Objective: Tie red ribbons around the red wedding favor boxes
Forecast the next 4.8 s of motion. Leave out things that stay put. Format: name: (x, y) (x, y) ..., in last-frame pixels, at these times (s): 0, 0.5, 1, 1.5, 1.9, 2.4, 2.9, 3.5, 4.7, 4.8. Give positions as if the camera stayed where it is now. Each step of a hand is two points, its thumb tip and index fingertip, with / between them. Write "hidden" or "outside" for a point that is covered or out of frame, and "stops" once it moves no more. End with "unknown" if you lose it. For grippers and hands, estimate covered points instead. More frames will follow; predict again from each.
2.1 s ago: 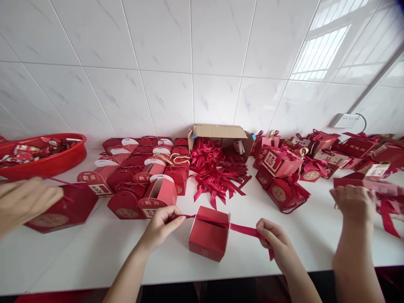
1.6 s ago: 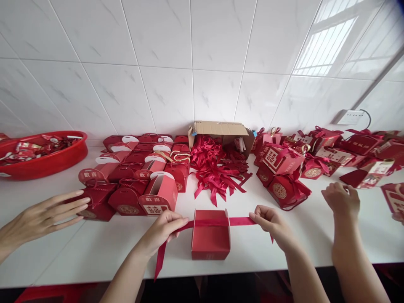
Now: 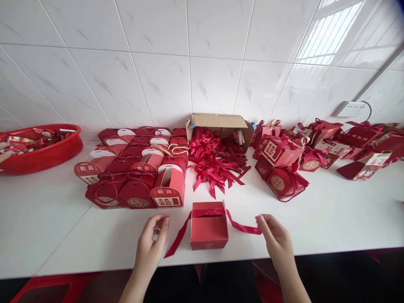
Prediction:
red satin ribbon: (210, 213) (210, 213) (208, 214) (206, 214) (207, 213) (206, 219) (206, 222) (206, 224) (209, 187) (209, 185)
left hand: (173, 221)/(171, 220) (180, 224)/(182, 215) (167, 222)/(171, 214) (161, 223)/(163, 216) (143, 206)/(151, 200) (146, 191)/(147, 185) (190, 180)/(199, 175) (191, 182)/(198, 180) (198, 186)/(206, 172) (196, 190)/(200, 176)
right hand: (256, 217)/(253, 222) (240, 225)/(232, 217) (248, 219)/(251, 220) (255, 210)/(257, 210) (262, 200)/(261, 199) (257, 191)/(252, 188) (234, 179)/(229, 188) (241, 175)/(233, 181) (223, 187)/(208, 188) (233, 187)/(221, 185)

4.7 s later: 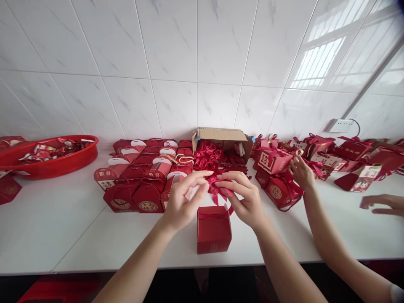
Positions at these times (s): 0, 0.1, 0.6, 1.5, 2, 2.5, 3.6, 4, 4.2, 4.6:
red satin ribbon: (216, 185) (216, 184) (213, 216) (214, 217) (214, 218) (214, 219) (215, 218) (215, 220) (214, 219) (216, 217)
left hand: (208, 183)/(214, 174) (206, 188)/(209, 176) (171, 216)/(176, 212) (214, 226)/(214, 208) (213, 226)/(214, 212) (207, 222)/(210, 205) (204, 217)/(193, 229) (201, 215)/(190, 228) (201, 214)/(191, 226) (207, 218)/(203, 213)
right hand: (228, 186)/(215, 186) (235, 187)/(225, 185) (260, 217)/(257, 222) (224, 220)/(216, 209) (220, 222)/(214, 211) (222, 220)/(218, 209) (227, 215)/(235, 225) (231, 215)/(238, 225) (233, 213)/(240, 225) (239, 213)/(239, 224)

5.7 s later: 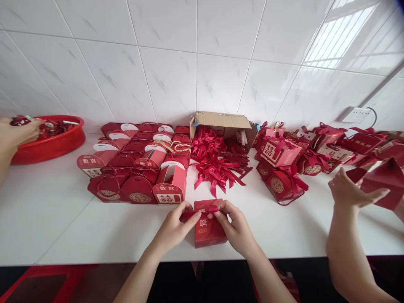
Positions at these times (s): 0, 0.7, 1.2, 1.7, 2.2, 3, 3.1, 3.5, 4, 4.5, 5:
red wedding favor box: (210, 224) (209, 227) (209, 226) (209, 226) (211, 227) (210, 227) (211, 228) (210, 233) stops
red satin ribbon: (208, 211) (212, 208) (211, 207) (210, 207) (210, 211) (214, 217) (211, 220) (212, 225) stops
left hand: (199, 212)/(194, 216) (215, 200)/(216, 205) (208, 211)/(207, 212) (206, 214)/(203, 218) (205, 213)/(205, 216) (208, 213)/(212, 215) (207, 214)/(212, 217) (205, 216)/(210, 222) (204, 217)/(210, 221) (204, 209)/(205, 214) (204, 221)/(206, 222)
right hand: (216, 211)/(214, 216) (210, 217)/(210, 221) (213, 211)/(215, 226) (215, 211)/(215, 210) (215, 213)/(212, 216) (223, 214)/(215, 215) (226, 218)/(219, 212) (226, 237)/(219, 221) (222, 222)/(205, 223) (218, 229)/(204, 235) (214, 230)/(204, 235)

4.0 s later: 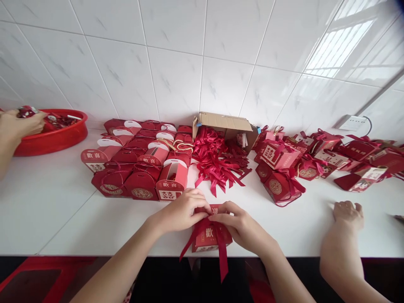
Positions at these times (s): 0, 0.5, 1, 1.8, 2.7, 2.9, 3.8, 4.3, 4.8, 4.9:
red satin ribbon: (210, 221) (212, 222) (211, 221) (208, 221) (215, 221) (215, 221) (217, 218) stops
left hand: (206, 214)/(211, 217) (206, 206)/(207, 211) (205, 217)/(208, 218) (207, 212)/(207, 214) (218, 216)/(214, 217) (217, 216)/(216, 216) (215, 215)/(212, 215) (217, 217)/(212, 214) (216, 221)/(209, 215) (215, 221)/(210, 215)
right hand: (223, 219)/(207, 219) (218, 226)/(205, 231) (215, 226)/(205, 231) (217, 225)/(205, 233) (226, 218)/(220, 209) (224, 218)/(221, 213) (227, 208)/(231, 212) (227, 209)/(229, 217) (226, 205)/(229, 213) (226, 205)/(229, 212)

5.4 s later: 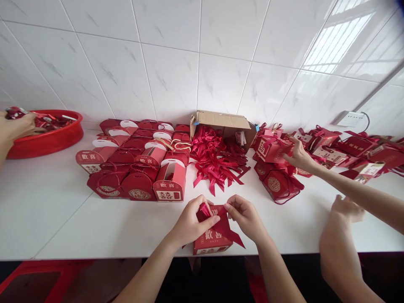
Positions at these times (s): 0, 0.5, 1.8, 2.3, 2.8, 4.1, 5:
red wedding favor box: (212, 231) (213, 231) (214, 230) (252, 195) hidden hidden hidden
red satin ribbon: (218, 217) (218, 216) (215, 215) (253, 173) hidden hidden hidden
red wedding favor box: (170, 181) (170, 181) (170, 181) (170, 181) (170, 181) (176, 203) (178, 205)
left hand: (218, 217)/(210, 214) (216, 219)/(209, 214) (215, 202)/(210, 213) (187, 213)/(193, 204) (176, 236)/(183, 233) (165, 223)/(153, 199) (178, 227)/(170, 206)
right hand: (225, 203)/(228, 211) (227, 203)/(230, 211) (219, 222)/(216, 226) (257, 177)/(258, 182) (287, 129)/(298, 133) (193, 228)/(185, 224) (222, 183)/(214, 184)

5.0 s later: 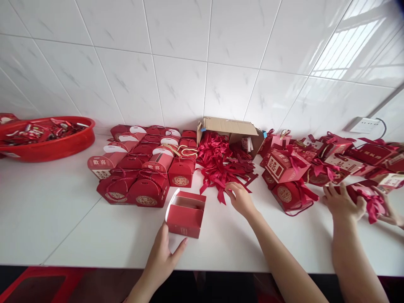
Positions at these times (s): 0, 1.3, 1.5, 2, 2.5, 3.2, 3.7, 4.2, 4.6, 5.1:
red wedding favor box: (186, 214) (189, 215) (189, 215) (194, 220) (199, 226) (199, 229) (199, 229) (196, 230) stops
red satin ribbon: (229, 187) (274, 218) (248, 245) (242, 259) (246, 264) (239, 274) (248, 275) (264, 261) (220, 238) (222, 236)
left hand: (185, 236)/(177, 214) (187, 211)/(190, 198) (189, 211)/(190, 204) (190, 216)/(192, 211) (188, 222)/(194, 217) (191, 224)/(196, 218) (191, 224)/(197, 218) (189, 227)/(195, 217) (190, 227)/(195, 219) (189, 228)/(195, 221)
right hand: (229, 191)/(221, 192) (273, 192)/(270, 184) (236, 205)/(235, 202) (223, 212)/(225, 214) (227, 221)/(228, 224) (213, 228)/(202, 219) (215, 223)/(210, 228) (278, 193)/(276, 188) (193, 214)/(197, 204) (188, 217)/(186, 200)

